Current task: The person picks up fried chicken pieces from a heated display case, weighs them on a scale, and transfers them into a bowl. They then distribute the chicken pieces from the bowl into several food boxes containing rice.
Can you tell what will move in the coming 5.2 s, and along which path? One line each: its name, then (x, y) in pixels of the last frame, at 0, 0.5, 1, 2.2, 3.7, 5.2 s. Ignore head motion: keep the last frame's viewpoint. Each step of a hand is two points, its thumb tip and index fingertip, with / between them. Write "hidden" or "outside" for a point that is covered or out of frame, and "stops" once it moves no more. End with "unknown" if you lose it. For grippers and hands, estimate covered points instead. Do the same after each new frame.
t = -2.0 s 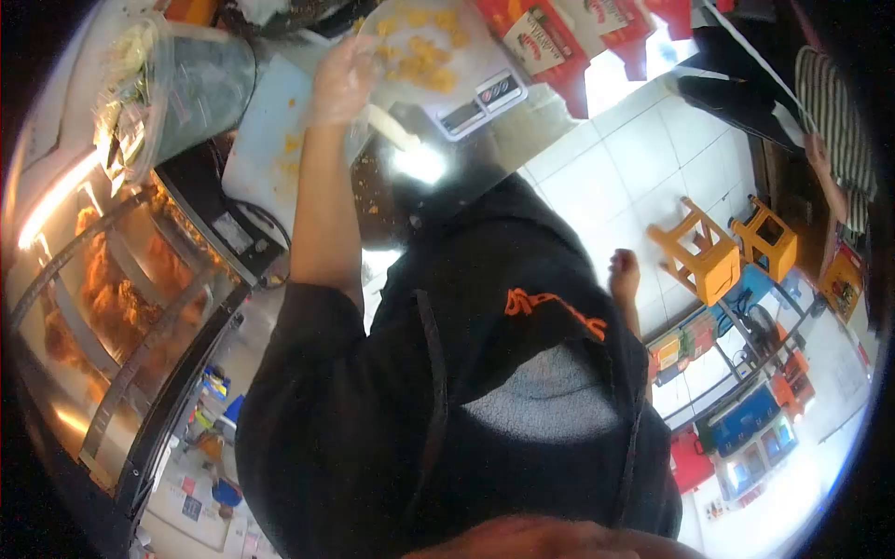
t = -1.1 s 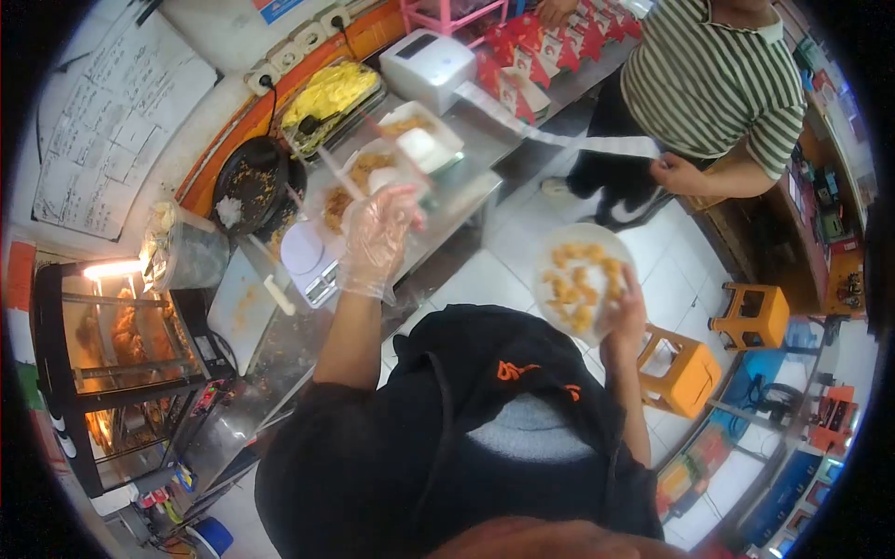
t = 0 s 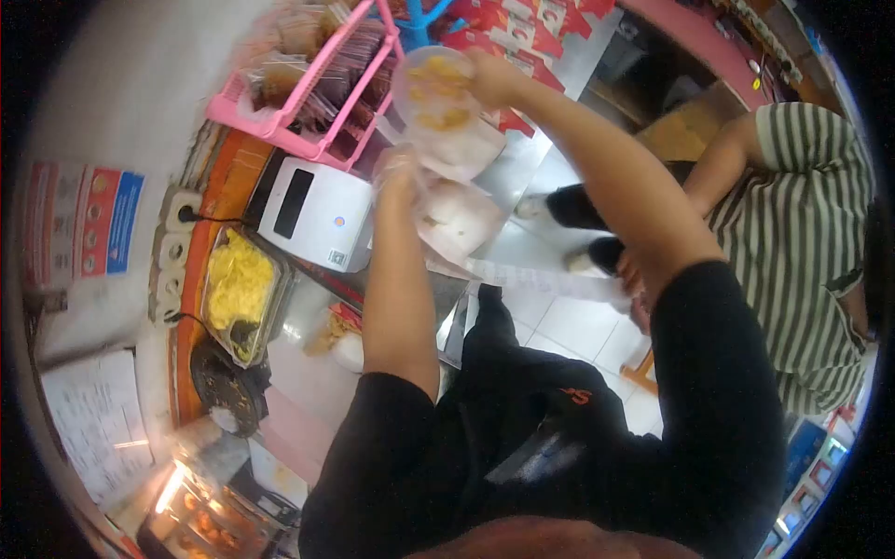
translucent plastic bowl: (436, 91) (433, 105) (502, 96) (302, 454) stops
portion of fried chicken pieces: (438, 94) (419, 125) hidden hidden hidden hidden
red and white food box with rice: (461, 145) (445, 144) (420, 174) hidden hidden hidden
left hand: (417, 150)/(422, 155) (404, 146)/(410, 159) (343, 158)/(336, 147) outside (215, 549)/(203, 545) (275, 558)/(268, 550)
right hand: (460, 82)/(460, 58) (435, 99)/(412, 89) (536, 146)/(561, 123) (322, 490)/(323, 483) (442, 507)/(443, 497) (459, 456)/(460, 444)

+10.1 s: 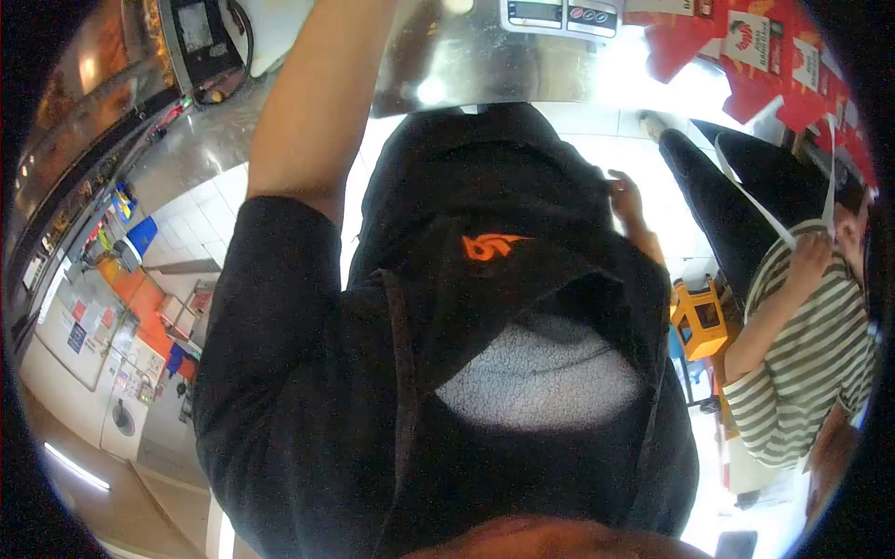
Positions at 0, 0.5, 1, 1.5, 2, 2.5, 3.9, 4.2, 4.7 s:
translucent plastic bowl: hidden outside (526, 30) (679, 372) (729, 374) (808, 325) hidden hidden hidden
portion of fried chicken pieces: hidden outside (517, 35) (676, 367) (725, 369) (805, 321) hidden hidden hidden

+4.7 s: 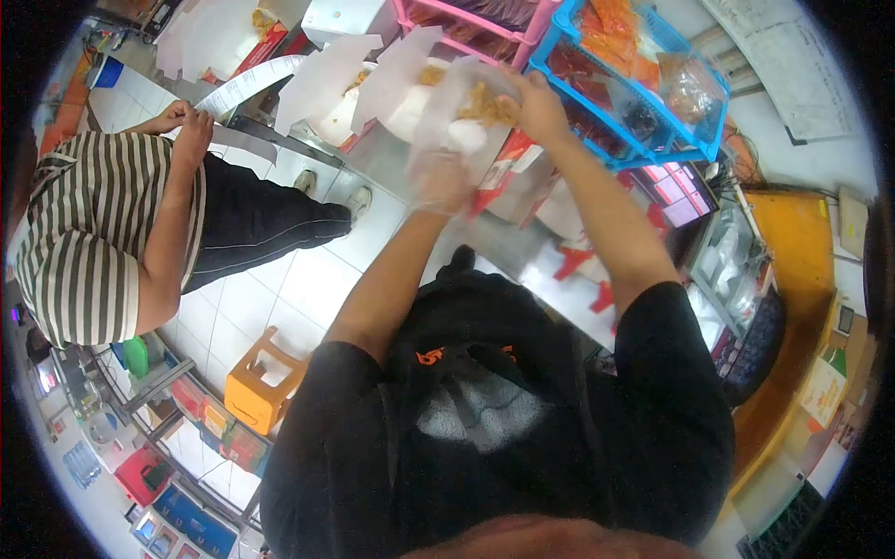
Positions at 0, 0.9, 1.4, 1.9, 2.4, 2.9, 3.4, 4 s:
translucent plastic bowl: (475, 98) (692, 210) (741, 359) (703, 329) (223, 362) (158, 371) (89, 283) (117, 134)
left hand: (467, 173)/(458, 166) (475, 156)/(464, 151) (484, 153)/(468, 141) (449, 156)/(438, 144) (193, 392)/(197, 383) (133, 395)/(124, 385) (155, 352)/(156, 350) (90, 197)/(92, 203)
right hand: (504, 102)/(503, 65) (702, 252)/(723, 239) (737, 393)/(737, 371) (712, 365)/(711, 340) (231, 364)/(229, 344) (151, 368)/(150, 348) (85, 288)/(91, 264) (107, 147)/(113, 144)

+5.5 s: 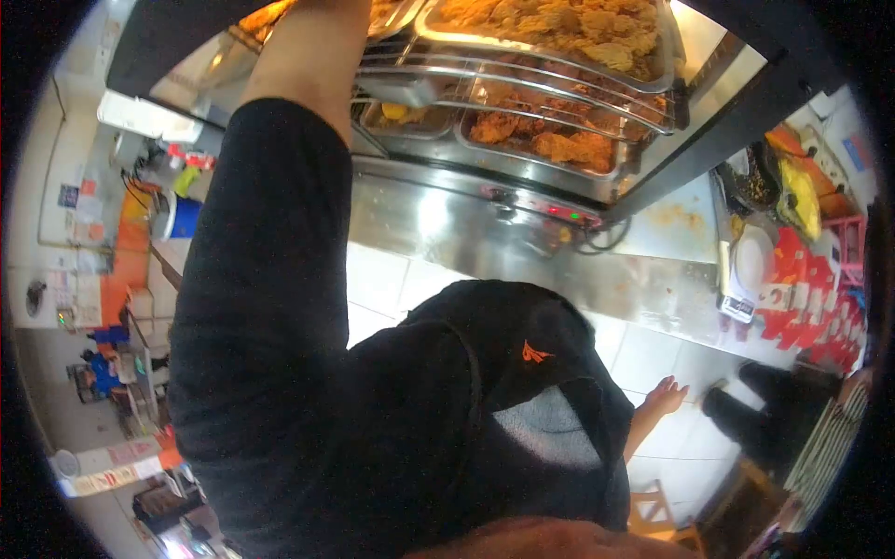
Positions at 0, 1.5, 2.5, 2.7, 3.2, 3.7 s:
portion of fried chicken pieces: hidden hidden (675, 268) (762, 317) (763, 255) (756, 271)
left hand: outside outside (681, 245)/(679, 211) (772, 286)/(766, 282) (771, 250)/(766, 246) (759, 243)/(756, 240)
right hand: (686, 385)/(679, 386) (685, 392)/(681, 394) (742, 369)/(744, 366) (750, 353)/(753, 349) (747, 330)/(751, 329) (746, 332)/(752, 328)

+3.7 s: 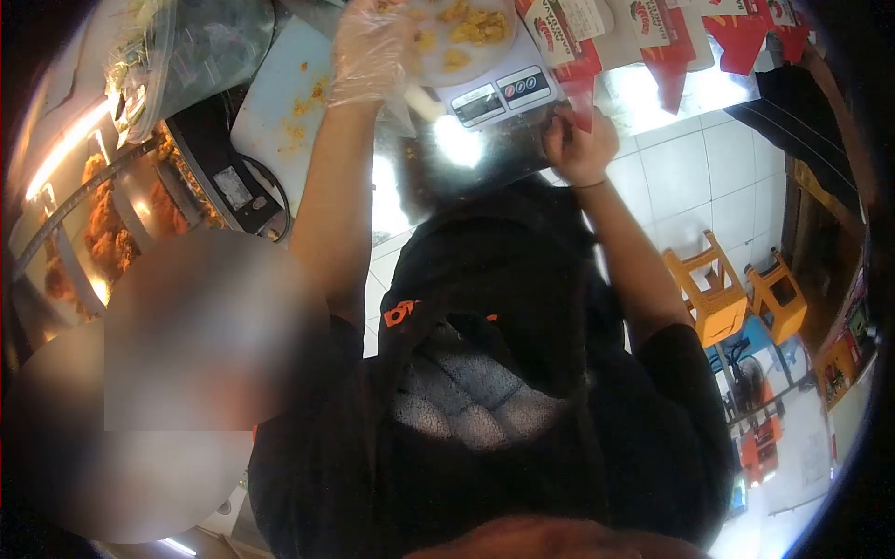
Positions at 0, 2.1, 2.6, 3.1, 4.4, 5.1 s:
translucent plastic bowl: (459, 28) (459, 28) (459, 28) (459, 28) hidden (444, 134)
portion of fried chicken pieces: (468, 28) hidden hidden hidden hidden (445, 160)

